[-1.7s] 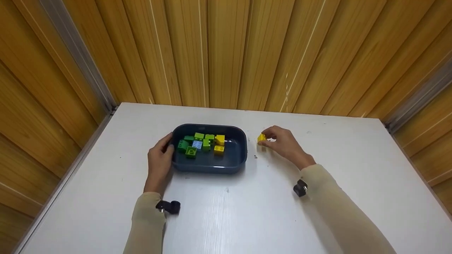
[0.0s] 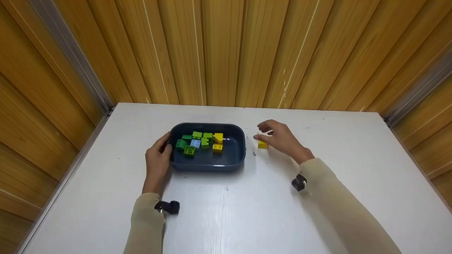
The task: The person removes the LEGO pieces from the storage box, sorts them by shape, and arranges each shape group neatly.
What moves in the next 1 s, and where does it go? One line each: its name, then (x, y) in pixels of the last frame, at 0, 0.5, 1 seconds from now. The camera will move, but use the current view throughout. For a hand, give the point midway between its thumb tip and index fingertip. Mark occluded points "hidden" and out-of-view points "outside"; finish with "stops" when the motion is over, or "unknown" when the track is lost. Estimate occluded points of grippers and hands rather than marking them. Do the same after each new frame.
right hand: (260, 135) (248, 132) (234, 138)

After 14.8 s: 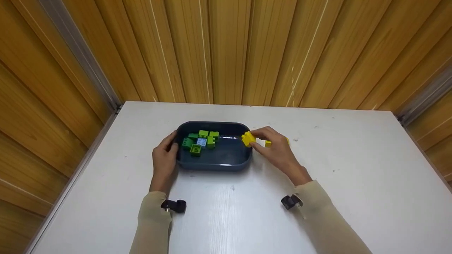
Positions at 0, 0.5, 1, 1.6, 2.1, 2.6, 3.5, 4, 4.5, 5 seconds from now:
yellow curved LEGO brick: (248, 138) (260, 135) (274, 134) (292, 135) (297, 142) (301, 143) (302, 144) (299, 143) stops
right hand: (255, 141) (266, 138) (281, 137) (300, 137) (305, 143) (309, 144) (306, 144) (304, 144) (303, 143) (307, 141)

